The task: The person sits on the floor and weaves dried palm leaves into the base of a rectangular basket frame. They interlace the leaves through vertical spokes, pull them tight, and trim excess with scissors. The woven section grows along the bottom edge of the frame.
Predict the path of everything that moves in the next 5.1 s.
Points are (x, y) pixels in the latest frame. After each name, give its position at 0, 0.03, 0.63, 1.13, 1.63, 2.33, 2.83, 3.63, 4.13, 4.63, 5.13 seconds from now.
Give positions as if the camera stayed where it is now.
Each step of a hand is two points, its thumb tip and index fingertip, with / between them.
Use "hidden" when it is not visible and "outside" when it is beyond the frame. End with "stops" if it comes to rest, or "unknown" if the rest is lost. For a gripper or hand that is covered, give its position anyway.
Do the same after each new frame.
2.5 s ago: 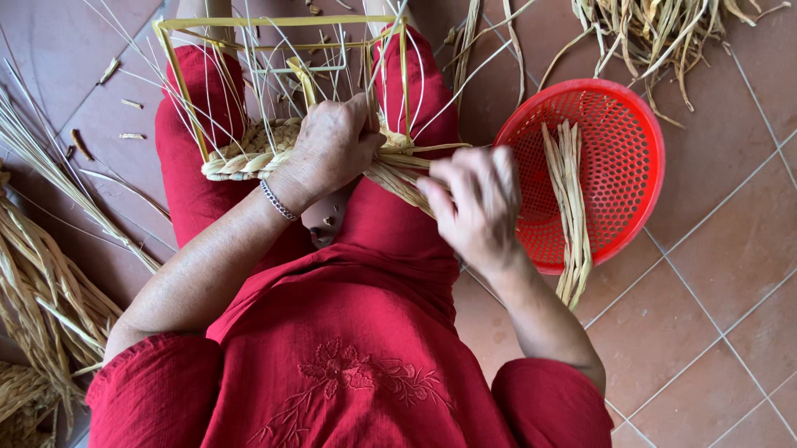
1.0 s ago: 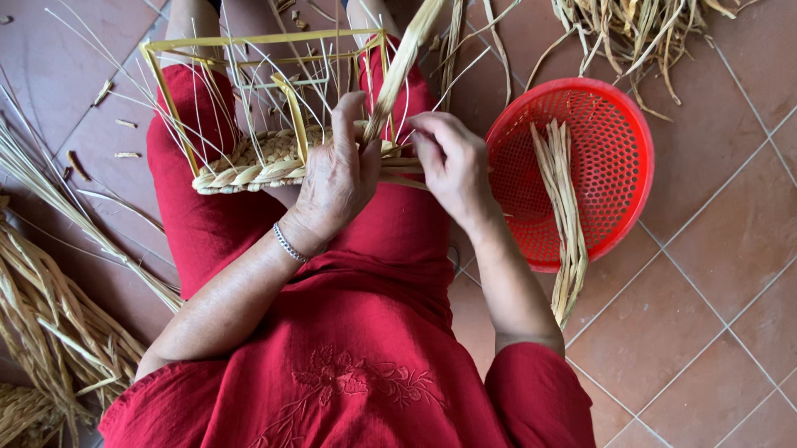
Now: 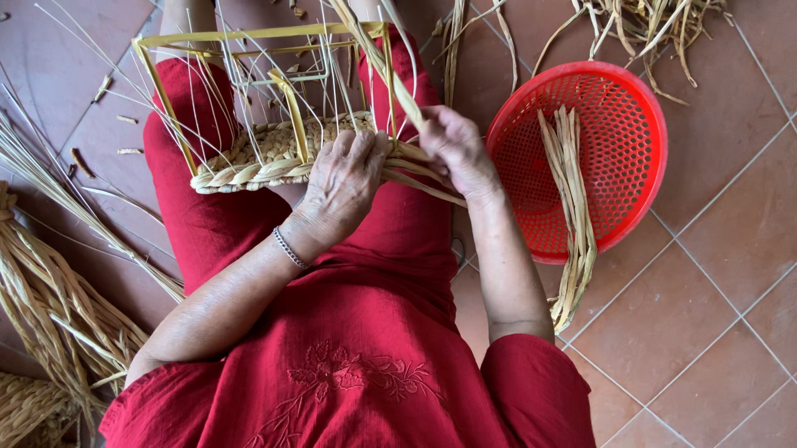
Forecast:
long wide dried palm leaf: (384, 68) (381, 67) (400, 78) (560, 142) (300, 85) (159, 150) (150, 195) (371, 312) (369, 309) (377, 316) (399, 311)
pair of thin dried palm leaves: (426, 184) (426, 184) (426, 184) (426, 184) (468, 161) (516, 135) (509, 72) (420, 42) (387, 55) (357, 107) (255, 194)
left hand: (376, 173)/(383, 137) (377, 170)/(385, 139) (368, 185)/(382, 151) (236, 179)/(235, 170) (387, 157)/(385, 121) (353, 163)/(364, 170) (329, 174)/(339, 187) (351, 181)/(372, 135) (384, 109)/(349, 47) (362, 162)/(370, 142) (235, 185)/(253, 185)
right hand: (429, 119)/(414, 121) (422, 121)/(409, 124) (462, 144)/(438, 142) (594, 122)/(579, 122) (369, 95)/(340, 108) (413, 155)/(400, 142) (411, 122)/(404, 127) (394, 95)/(376, 99) (379, 110)/(368, 111) (381, 115)/(387, 98) (379, 115)/(392, 92)

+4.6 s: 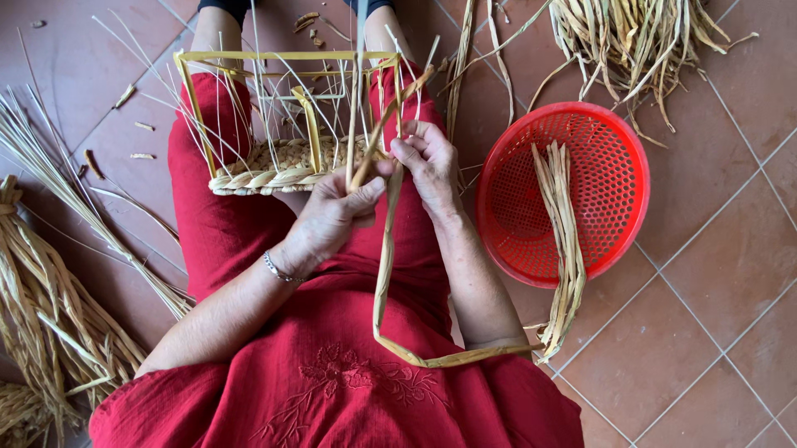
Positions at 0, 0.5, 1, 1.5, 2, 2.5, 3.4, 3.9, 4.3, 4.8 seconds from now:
rectangular basket frame with woven base: (291, 124) (299, 119) (297, 116) stops
long wide dried palm leaf: (379, 330) (402, 325) (412, 320) (467, 187) (429, 98) (422, 102) (308, 105) (267, 178) (259, 158) (283, 226)
pair of thin dried palm leaves: (380, 131) (283, 202) (330, 262) (262, 200) (232, 206) (232, 206) (232, 206) (315, 227) (305, 242) (305, 242)
left hand: (378, 180)/(385, 164) (259, 194)/(275, 195) (348, 265)/(352, 255) (250, 193)/(273, 188) (360, 168)/(361, 156) (375, 158)/(359, 150) (291, 147)/(288, 147) (289, 219)/(289, 218) (308, 169)/(320, 141) (334, 184)/(328, 181)
right hand: (395, 141)/(400, 126) (394, 140)/(408, 120) (399, 142)/(380, 121) (387, 165)/(385, 149) (403, 153)/(398, 139) (401, 148)/(396, 141) (378, 142)/(384, 145) (373, 135)/(363, 127) (381, 154)/(371, 131) (377, 153)/(369, 142)

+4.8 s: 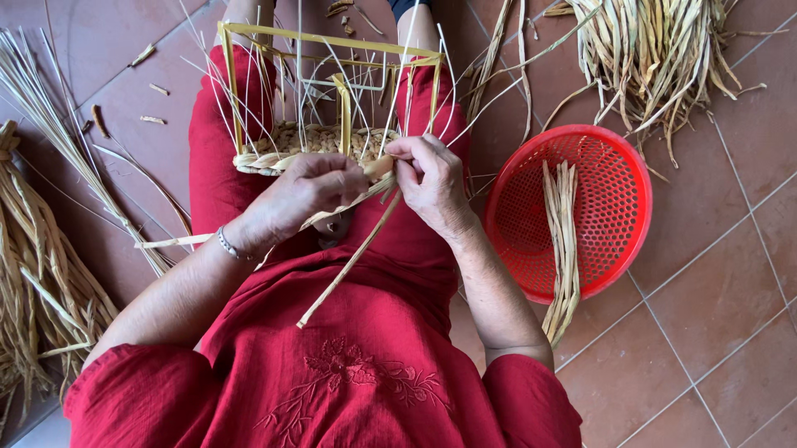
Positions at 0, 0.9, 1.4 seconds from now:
long wide dried palm leaf: (299, 218) (254, 214) (254, 211)
left hand: (355, 183)/(349, 179) (377, 197)/(380, 163) (388, 180)/(380, 169)

